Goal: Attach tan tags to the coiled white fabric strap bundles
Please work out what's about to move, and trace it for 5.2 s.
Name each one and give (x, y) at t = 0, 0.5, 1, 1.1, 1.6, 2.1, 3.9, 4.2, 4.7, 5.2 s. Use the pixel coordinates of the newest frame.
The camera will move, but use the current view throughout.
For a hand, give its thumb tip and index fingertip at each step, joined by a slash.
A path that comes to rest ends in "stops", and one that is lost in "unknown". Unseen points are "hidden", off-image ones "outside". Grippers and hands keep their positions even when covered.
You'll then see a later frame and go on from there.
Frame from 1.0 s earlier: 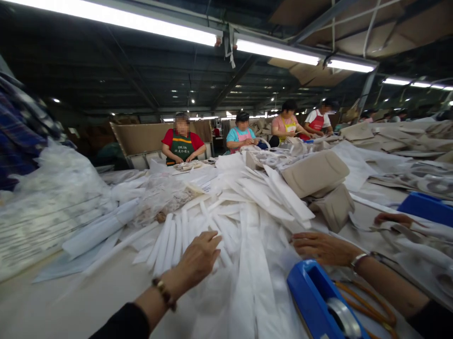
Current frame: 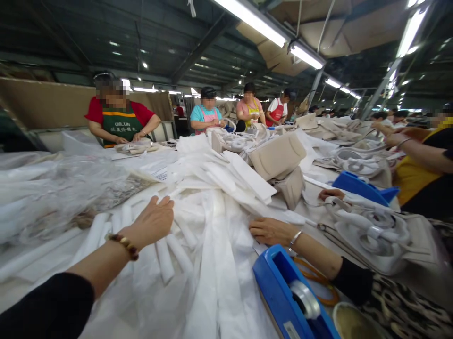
right hand: (253, 242)/(258, 246) (290, 207)/(275, 215) unknown

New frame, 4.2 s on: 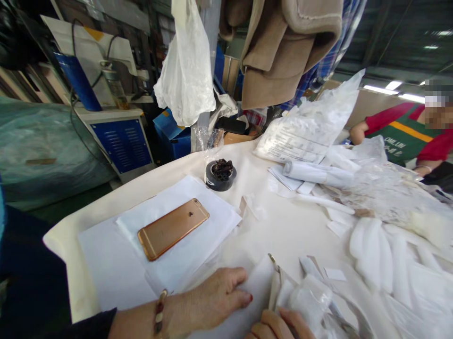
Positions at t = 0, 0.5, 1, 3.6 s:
white foam strip: (251, 301) outside outside hidden
left hand: (252, 299)/(240, 297) (270, 295)/(254, 300) (242, 310)/(249, 307) outside/(231, 303)

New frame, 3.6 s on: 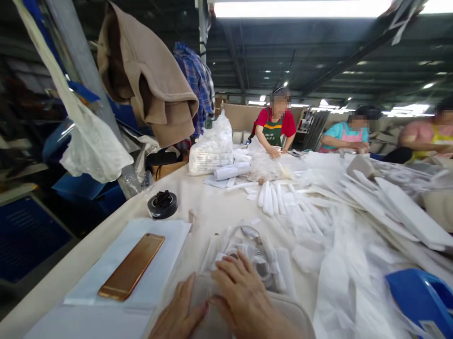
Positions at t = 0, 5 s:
clear printed plastic bag: (268, 166) (257, 184)
left hand: (198, 309)/(201, 281) (251, 172)/(249, 164)
right hand: (216, 296)/(213, 278) (270, 171)/(277, 184)

